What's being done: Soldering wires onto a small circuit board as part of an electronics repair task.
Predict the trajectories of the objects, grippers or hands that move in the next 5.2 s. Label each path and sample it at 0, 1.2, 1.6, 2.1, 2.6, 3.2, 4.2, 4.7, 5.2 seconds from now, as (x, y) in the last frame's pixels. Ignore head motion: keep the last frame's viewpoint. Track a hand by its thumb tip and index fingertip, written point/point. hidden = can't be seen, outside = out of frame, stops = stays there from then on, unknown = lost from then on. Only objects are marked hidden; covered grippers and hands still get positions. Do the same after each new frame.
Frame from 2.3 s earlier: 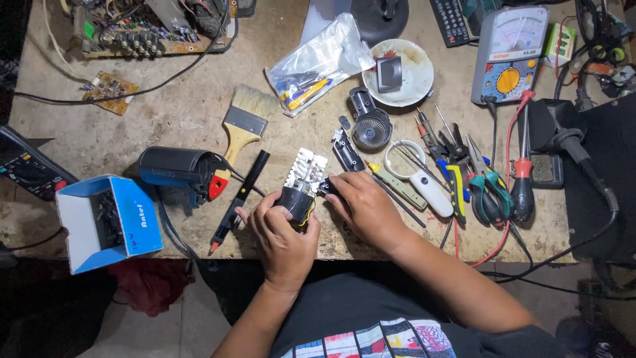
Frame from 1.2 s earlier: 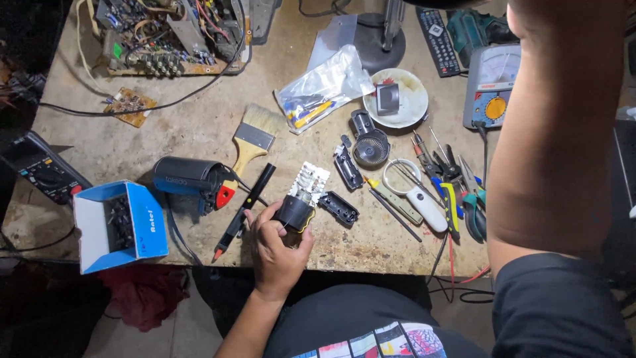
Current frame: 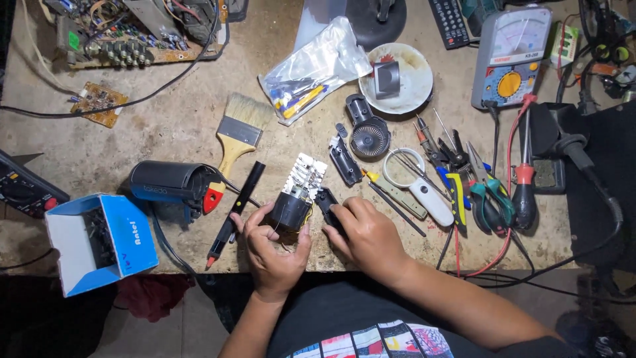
long black plastic handle cover: (344, 161) (294, 147) (290, 165) (291, 157) stops
soldering iron: (584, 165) (584, 165) (584, 165) (584, 165) (584, 165) (584, 165) (600, 232) (500, 216) (372, 223)
thin solder wire: hidden hidden hidden hidden (329, 264) (264, 295) (290, 214) (287, 219) (303, 204)
left hand: (307, 227)/(280, 244) (302, 231)/(275, 247) (307, 231)/(277, 246) (252, 262)/(262, 270) (320, 270)/(319, 271) (244, 297)/(242, 291) (276, 222)/(268, 221) (282, 225)/(278, 223) (299, 215)/(296, 211)
right hand: (328, 226)/(333, 209) (321, 134)/(299, 127) (304, 141)/(291, 151) (362, 176)/(354, 157) (347, 266)/(340, 259) (455, 206)/(446, 189) (587, 228)/(598, 213) (498, 232)/(514, 216) (374, 237)/(384, 224)

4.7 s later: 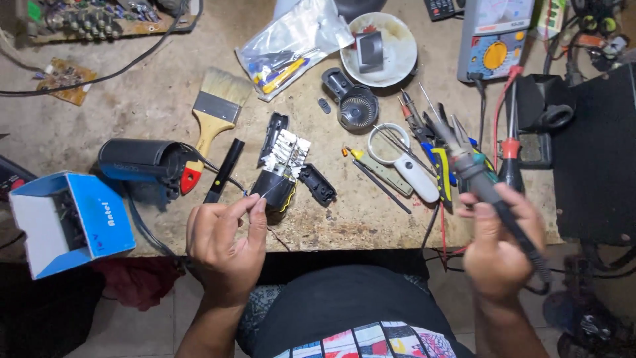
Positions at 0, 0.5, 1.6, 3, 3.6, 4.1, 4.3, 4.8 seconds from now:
soldering iron: (484, 189) (354, 199) (342, 201) (335, 198) stops
thin solder wire: (264, 195) (281, 180) (284, 170) stops
left hand: (259, 201)/(255, 199) (278, 191)/(275, 187) (281, 179)/(276, 178) (275, 180)/(277, 181) (274, 180)/(276, 181) (277, 178)/(278, 180) stops
right hand: (481, 205)/(497, 188) (356, 213)/(366, 200) (341, 214)/(347, 199) (337, 213)/(343, 196) stops

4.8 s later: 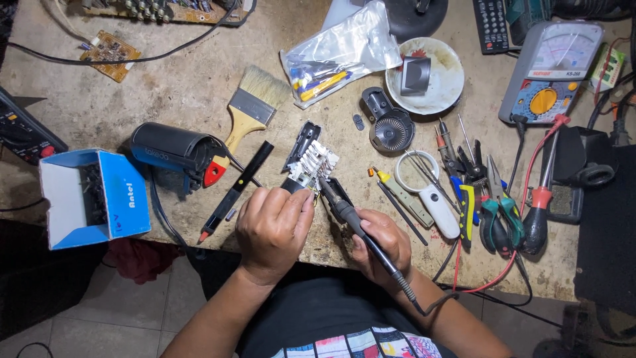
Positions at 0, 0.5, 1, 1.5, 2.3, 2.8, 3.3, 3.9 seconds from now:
thin solder wire: (313, 185) (311, 184) (311, 185) (311, 184) (313, 183) (314, 182) (315, 181) (302, 195)
left hand: (306, 193)/(306, 195) (304, 193)/(303, 192) (304, 195)/(305, 192) (303, 194)/(304, 191) (306, 192)/(307, 189) (308, 193)/(310, 190) (310, 189)/(312, 186) (295, 201)/(294, 197)

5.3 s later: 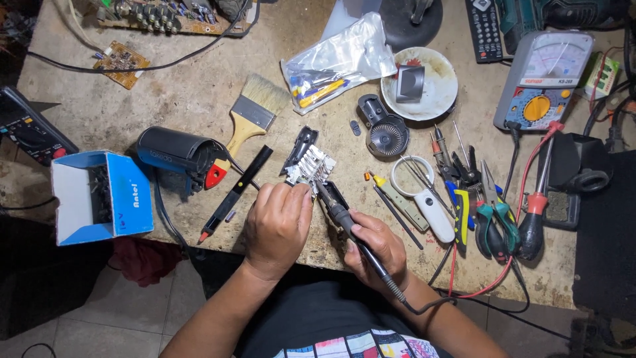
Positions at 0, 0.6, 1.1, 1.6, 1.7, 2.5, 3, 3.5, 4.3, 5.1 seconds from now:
soldering iron: (351, 228) (352, 226) (352, 229) (353, 231) (353, 231) (351, 227) (353, 227) (353, 227) (410, 257) outside
thin solder wire: (311, 182) (312, 179) (304, 183) (295, 198) (295, 198) (310, 184) (312, 181) (314, 182) (270, 280) hidden
left hand: (309, 190)/(307, 186) (309, 188)/(307, 184) (299, 191)/(295, 184) (288, 205)/(285, 204) (290, 203)/(288, 204) (307, 191)/(303, 190) (310, 190)/(307, 188) (312, 190)/(310, 189) (266, 291)/(259, 288) (289, 267)/(271, 272)
right hand: (348, 243)/(352, 229) (348, 243)/(352, 228) (355, 253)/(360, 238) (354, 254)/(359, 236) (354, 251)/(360, 235) (347, 243)/(352, 227) (347, 243)/(353, 228) (348, 243)/(353, 227) (406, 279)/(422, 256) (632, 259)/outside

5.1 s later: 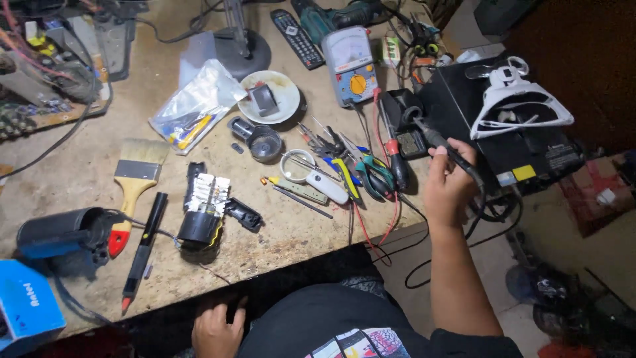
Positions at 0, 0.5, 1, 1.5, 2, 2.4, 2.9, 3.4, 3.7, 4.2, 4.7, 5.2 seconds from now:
soldering iron: (444, 145) (431, 122) (418, 128) stops
black desoldering pump with red tip: (145, 251) (145, 251) (149, 246) (157, 241) (155, 244) (153, 242) (153, 244) (158, 199) (158, 181) (166, 177) (170, 185) (170, 185)
dark hair dryer housing: (62, 237) (62, 237) (62, 237) (62, 237) (62, 237) (62, 237) (62, 237) (62, 237) (62, 237) (62, 237) (43, 260) (33, 270)
black power cord: (75, 303) (75, 303) (75, 303) (75, 303) (75, 303) (75, 303) (75, 303) (75, 303) (75, 303) (75, 303) (71, 311) (68, 319)
left hand: (242, 304)/(226, 318) (206, 327)/(203, 325) (153, 270)/(152, 254) (152, 263)/(136, 253) (151, 265)/(135, 255) (157, 257)/(141, 251) (151, 256)/(136, 249) (151, 213)/(142, 200) (153, 190)/(145, 179) (170, 192)/(149, 179) (37, 261)/(26, 249) (35, 326)/(20, 318)
right hand: (443, 151)/(447, 143) (428, 133)/(434, 119) (402, 171)/(420, 152) (231, 234)/(216, 214) (246, 226)/(238, 209) (248, 231)/(242, 220) (230, 285)/(226, 275) (225, 291)/(228, 278) (226, 289)/(231, 278) (229, 285)/(232, 279) (225, 288)/(227, 281) (157, 270)/(144, 259)

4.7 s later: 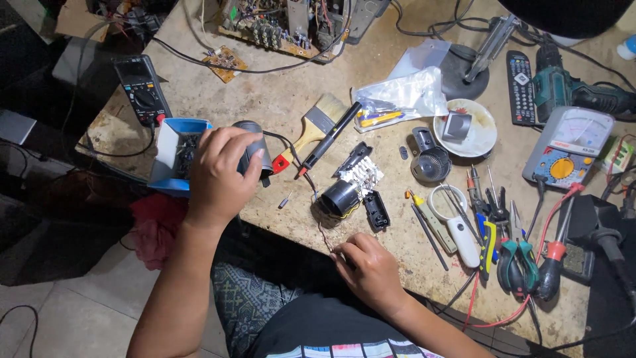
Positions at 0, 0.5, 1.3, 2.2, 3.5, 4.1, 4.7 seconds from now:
dark hair dryer housing: (250, 147) (246, 150) (285, 92) (288, 98) stops
black power cord: (228, 188) (226, 193) (232, 173) (216, 205) (202, 246) (283, 246) (341, 252)
left hand: (256, 148)/(258, 137) (222, 188)/(222, 177) (238, 213)/(223, 196) (231, 266)/(224, 250) (186, 336)/(176, 316) (298, 275)/(295, 261) (342, 258)/(342, 256)
right hand: (333, 256)/(338, 251) (306, 207)/(304, 192) (311, 90)/(309, 84) (327, 255)/(332, 246) (374, 253)/(375, 250) (394, 248)/(395, 243) (407, 241)/(403, 238)

